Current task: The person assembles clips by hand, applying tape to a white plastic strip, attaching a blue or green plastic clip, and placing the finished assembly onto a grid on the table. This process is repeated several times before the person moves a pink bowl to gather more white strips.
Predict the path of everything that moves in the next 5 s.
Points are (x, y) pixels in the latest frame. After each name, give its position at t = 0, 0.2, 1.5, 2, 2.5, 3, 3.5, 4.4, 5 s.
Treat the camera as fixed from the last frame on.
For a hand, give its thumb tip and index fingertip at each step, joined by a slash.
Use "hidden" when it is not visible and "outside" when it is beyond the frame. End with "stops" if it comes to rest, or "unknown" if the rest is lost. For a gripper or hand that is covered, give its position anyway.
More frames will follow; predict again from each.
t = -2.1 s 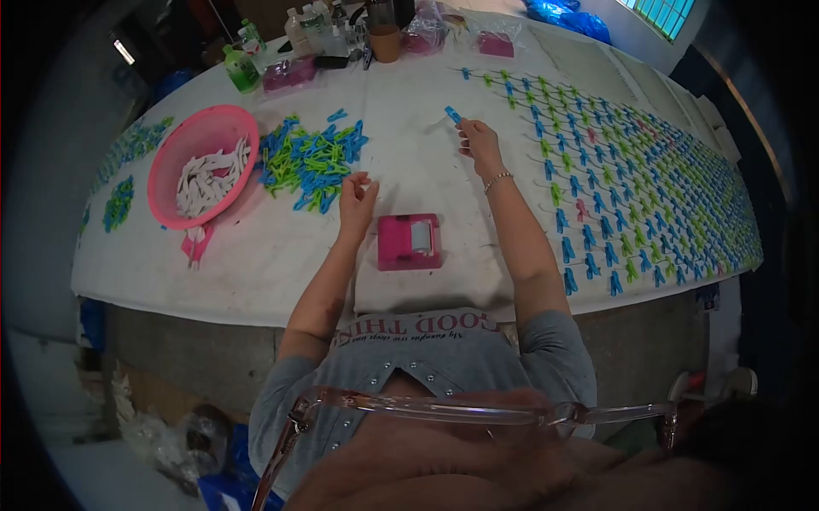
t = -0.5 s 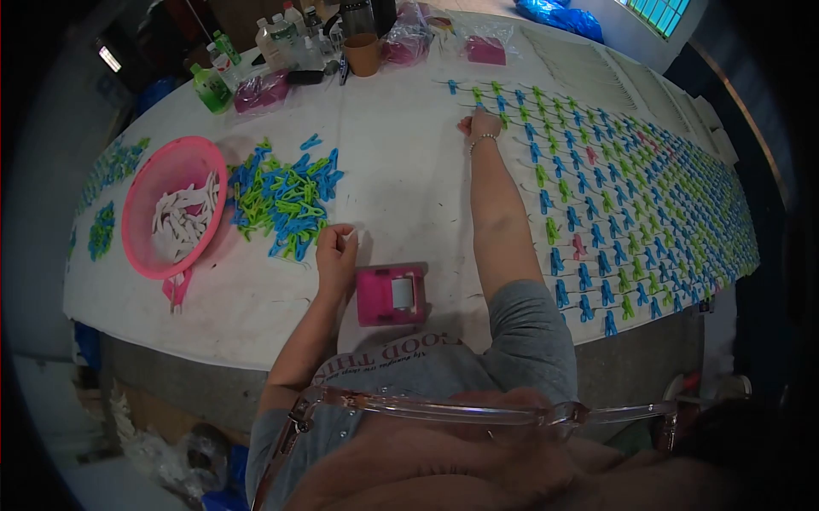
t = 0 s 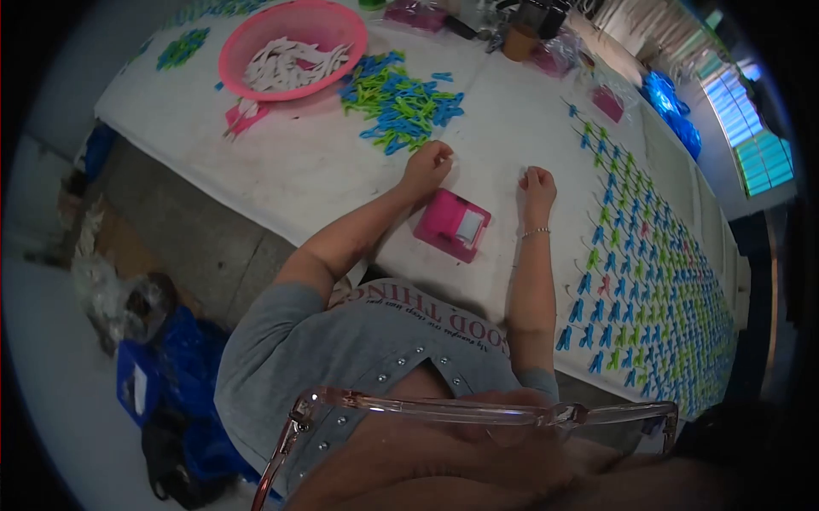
white plastic strip: (454, 158) (443, 163) (444, 179) (463, 193) (461, 210) (489, 230) (485, 212) (497, 234) (408, 146)
left hand: (449, 160)/(448, 152) (435, 163)/(434, 153) (427, 165)/(427, 156) (447, 179)/(452, 166) (452, 198)/(454, 193) (463, 227)/(462, 222) (469, 225)/(469, 213) (476, 235)/(482, 224) (407, 168)/(397, 152)
right hand: (531, 167)/(529, 168) (520, 193)/(517, 195) (463, 205)/(460, 199) (480, 221)/(482, 209) (472, 227)/(474, 217) (507, 239)/(507, 228) (478, 228)/(491, 208) (512, 244)/(515, 224) (438, 163)/(436, 150)

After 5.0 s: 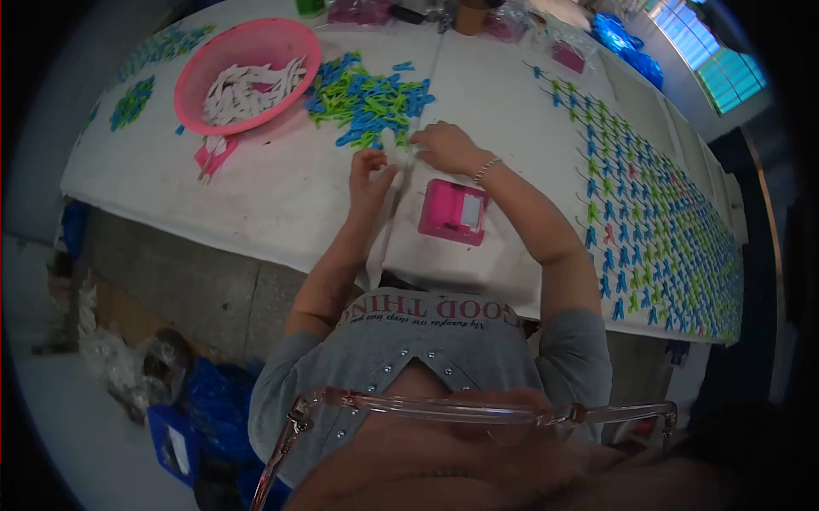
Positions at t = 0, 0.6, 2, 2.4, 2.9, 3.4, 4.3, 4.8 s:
green plastic clip: hidden hidden (481, 185) (472, 187) (516, 111) (527, 85) (539, 83) (535, 85)
white plastic strip: (389, 146) (387, 143) (462, 174) (470, 176) (514, 108) (525, 79) (539, 77) (543, 80)
left hand: (393, 168)/(379, 154) (390, 165)/(375, 151) (444, 194)/(438, 164) (448, 198)/(446, 169) (441, 150)/(434, 126) (438, 147)/(435, 142) stops
right hand: (422, 156)/(417, 143) (401, 146)/(394, 134) (497, 201)/(497, 181) (488, 204)/(487, 183) (528, 121)/(522, 124) (528, 86)/(523, 86) (539, 83)/(531, 82) (509, 116)/(506, 118)

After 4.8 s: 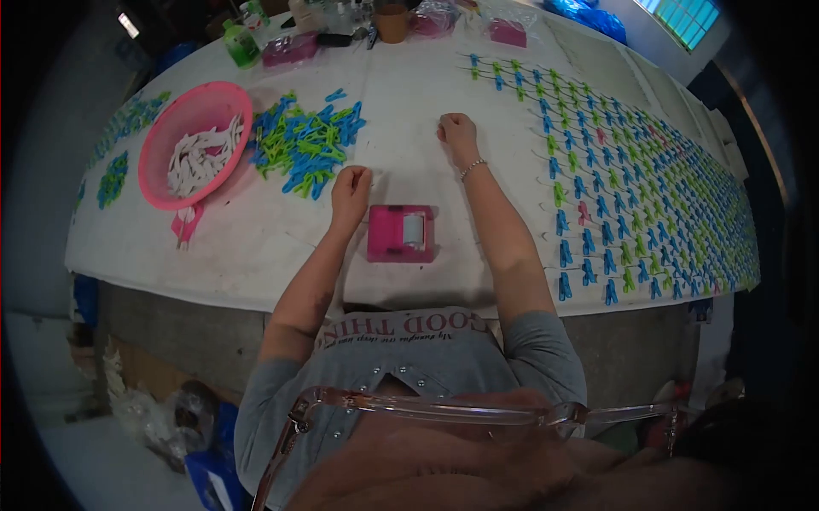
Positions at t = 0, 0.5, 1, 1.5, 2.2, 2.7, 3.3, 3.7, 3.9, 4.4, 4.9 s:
white plastic strip: hidden (272, 222) (288, 228) (378, 220) (405, 229) (422, 213) (396, 229) (428, 230) (430, 228) (313, 194) (312, 191)
left hand: (368, 173)/(366, 172) (273, 225)/(267, 219) (280, 230)/(276, 224) (359, 211)/(358, 204) (386, 233)/(382, 231) (409, 232)/(404, 228) (380, 236)/(378, 221) (408, 237)/(410, 223) (417, 234)/(418, 221) (318, 210)/(305, 199) (319, 208)/(306, 196)
right hand: (442, 116)/(440, 119) (446, 186)/(444, 185) (444, 187)/(443, 185) (398, 230)/(397, 221) (432, 234)/(424, 227) (421, 223)/(421, 198) (419, 236)/(411, 215) (449, 237)/(440, 219) (450, 232)/(437, 210) (351, 148)/(364, 145) (351, 131)/(361, 128)

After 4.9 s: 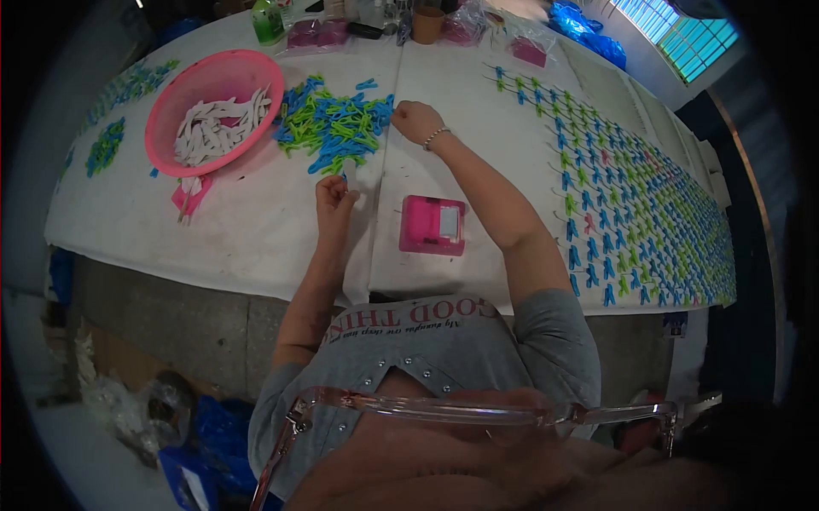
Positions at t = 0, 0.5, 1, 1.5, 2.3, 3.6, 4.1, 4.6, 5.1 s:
blue plastic clip: (388, 115) (442, 203) (440, 205) (520, 124) (545, 121) stops
white plastic strip: (349, 174) (406, 186) (421, 187) (503, 121) (533, 120) hidden hidden hidden hidden
white plastic strip: hidden hidden hidden hidden hidden (319, 185) (371, 177) (426, 204) (435, 210)
left hand: (355, 192)/(342, 178) (402, 213)/(392, 186) (414, 215)/(404, 188) (333, 173)/(320, 166) (341, 176)/(331, 169) (335, 188)/(307, 176) (355, 164)/(355, 162) (397, 180)/(402, 173) (423, 203)/(430, 195)
right hand: (393, 121)/(400, 119) (455, 212)/(462, 197) (448, 217)/(457, 201) (520, 126)/(512, 129) (548, 125)/(535, 124) (474, 179)/(473, 181) (452, 191)/(449, 179) (443, 217)/(440, 207) (450, 217)/(446, 208)

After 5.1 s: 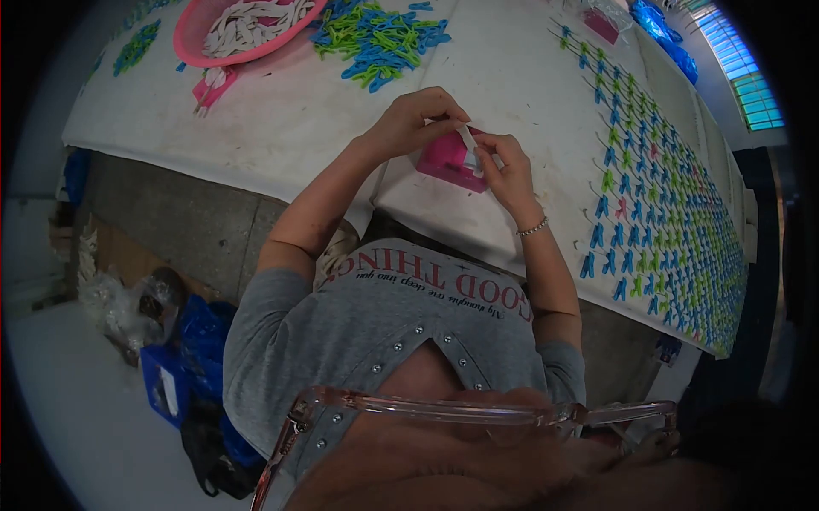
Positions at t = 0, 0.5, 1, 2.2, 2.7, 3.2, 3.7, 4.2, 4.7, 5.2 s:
blue plastic clip: hidden hidden hidden hidden (436, 26) (457, 54) (491, 106) (483, 119) (549, 74) (577, 68)
white plastic strip: (467, 137) (492, 157) (502, 134) (508, 141) (406, 62) (412, 60) (446, 82) (469, 98) (533, 68) (569, 62)
left hand: (455, 125)/(465, 119) (468, 153)/(467, 148) (478, 150)/(474, 145) (482, 150)/(486, 136) (408, 85)/(396, 71) (409, 90)/(402, 70) (436, 110)/(429, 80) (448, 126)/(449, 92) (400, 87)/(391, 72) (395, 87)/(390, 82)
right hand: (482, 149)/(479, 139) (514, 170)/(509, 157) (490, 152)/(502, 127) (528, 148)/(528, 119) (436, 42)/(430, 36) (462, 46)/(470, 44) (498, 123)/(507, 96) (495, 141)/(504, 115) (553, 83)/(547, 84) (581, 71)/(575, 68)

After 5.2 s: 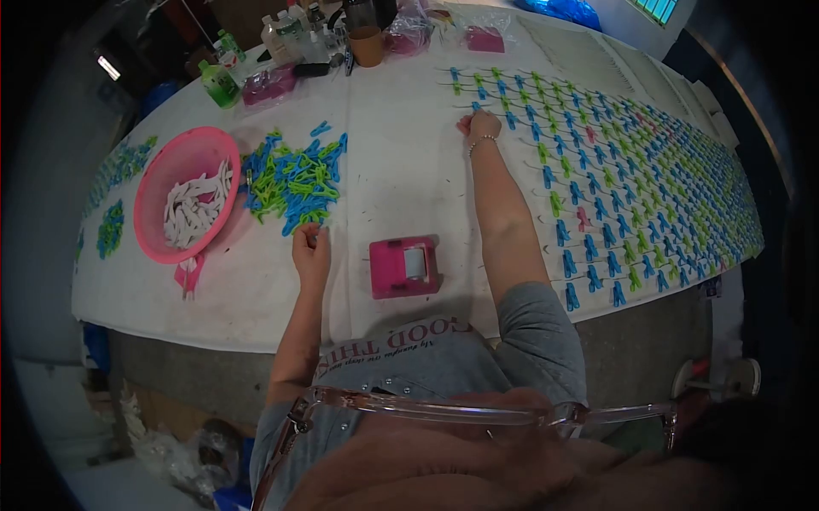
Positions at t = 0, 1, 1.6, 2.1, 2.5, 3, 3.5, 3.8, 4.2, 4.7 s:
left hand: (324, 230)/(318, 227) (323, 231)/(317, 228) (316, 230)/(314, 225) (308, 300)/(297, 296) (315, 294)/(303, 292) (316, 302)/(305, 294) (321, 310)/(309, 302) (317, 304)/(309, 299) (314, 304)/(308, 302) (323, 324)/(318, 324)
right hand: (480, 109)/(475, 109) (487, 108)/(479, 111) (461, 163)/(462, 164) (443, 180)/(446, 175) (457, 191)/(460, 184) (483, 308)/(491, 307) (487, 310)/(492, 309) (488, 310)/(491, 308) (482, 306)/(486, 298) (485, 305)/(488, 298)

